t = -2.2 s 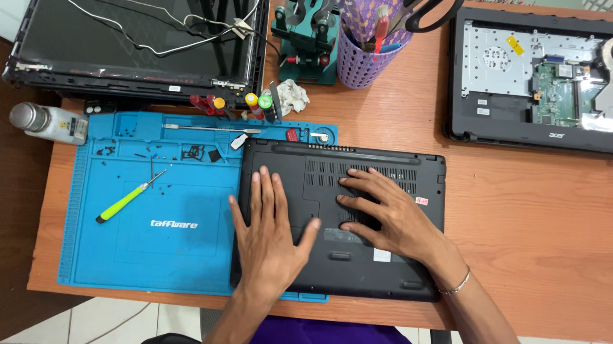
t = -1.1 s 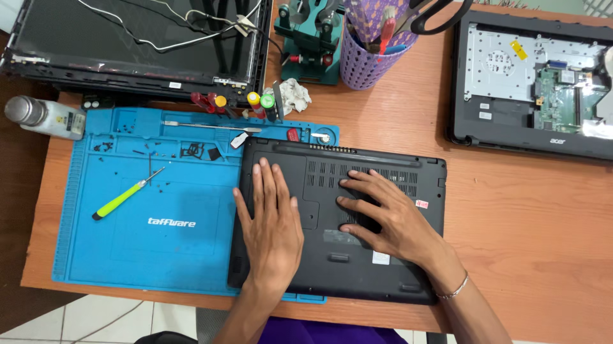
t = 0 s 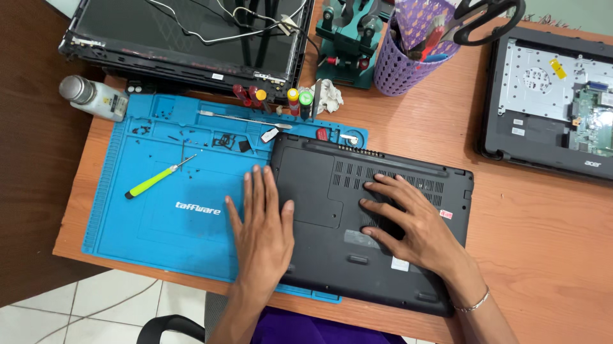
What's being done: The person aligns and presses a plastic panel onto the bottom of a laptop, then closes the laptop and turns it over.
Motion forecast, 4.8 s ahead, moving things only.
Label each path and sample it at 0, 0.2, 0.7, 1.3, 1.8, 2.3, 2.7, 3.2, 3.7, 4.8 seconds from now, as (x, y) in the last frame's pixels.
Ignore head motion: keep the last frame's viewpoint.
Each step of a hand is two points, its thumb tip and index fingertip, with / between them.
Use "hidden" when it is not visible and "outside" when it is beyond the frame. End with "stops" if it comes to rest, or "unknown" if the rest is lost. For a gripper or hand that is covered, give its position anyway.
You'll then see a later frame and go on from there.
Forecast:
left hand: (288, 205)/(266, 171) (276, 206)/(266, 173) (305, 233)/(294, 196) (328, 257)/(329, 218) (299, 220)/(278, 179) (329, 219)/(315, 172) (289, 183)/(260, 144) (314, 185)/(306, 142) (332, 205)/(330, 162) (297, 210)/(268, 191)
right hand: (365, 232)/(362, 206) (365, 231)/(353, 210) (363, 236)/(339, 212) (363, 232)/(345, 210) (361, 230)/(353, 210) (360, 233)/(352, 211) (360, 233)/(353, 213) (360, 234)/(352, 209) (373, 245)/(377, 195) (457, 242)/(494, 212)

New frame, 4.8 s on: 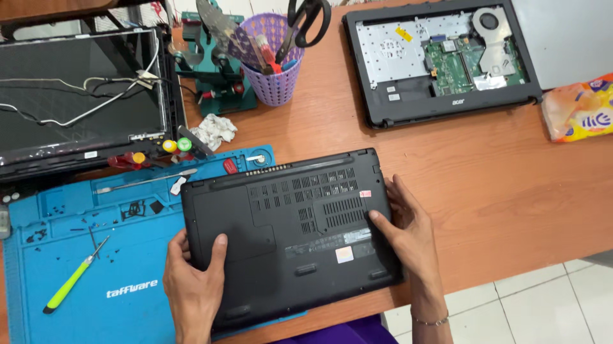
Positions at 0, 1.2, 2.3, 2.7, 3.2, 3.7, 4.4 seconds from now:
black Acer laptop with closed lid: (291, 237) (319, 229) (352, 274) outside (19, 340) outside (179, 264)
left hand: (222, 240)/(190, 234) (235, 223)/(187, 195) (497, 268)/(386, 187) outside/(288, 272) outside outside (59, 297)/(54, 263)
right hand: (372, 213)/(394, 175) (421, 247)/(409, 195) (525, 231)/(420, 200) (503, 276)/(346, 220) (222, 247)/(209, 212) (179, 243)/(192, 202) (287, 210)/(285, 197)

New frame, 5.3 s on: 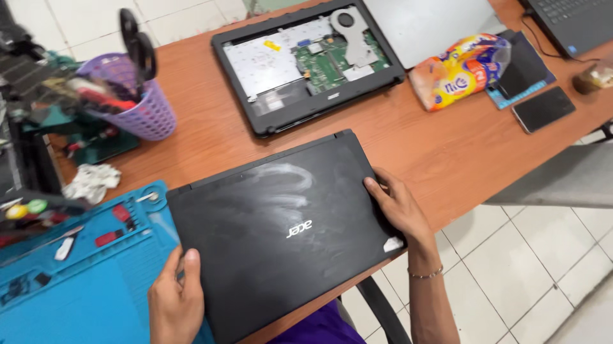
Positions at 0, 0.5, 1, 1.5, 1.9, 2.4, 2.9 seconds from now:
black Acer laptop with closed lid: (285, 229) (350, 179) (354, 174) (352, 175) (353, 172) (355, 164) (358, 165)
left hand: (192, 253)/(180, 245) (285, 207)/(273, 205) (291, 197)/(279, 217) (291, 194)/(279, 215) (290, 195)/(277, 216) (284, 186)/(277, 213) (279, 188)/(280, 211)
right hand: (367, 180)/(363, 174) (416, 137)/(416, 131) (413, 131)/(419, 126) (409, 134)/(415, 127) (414, 131)/(418, 124) (403, 130)/(421, 119) (390, 131)/(416, 101)

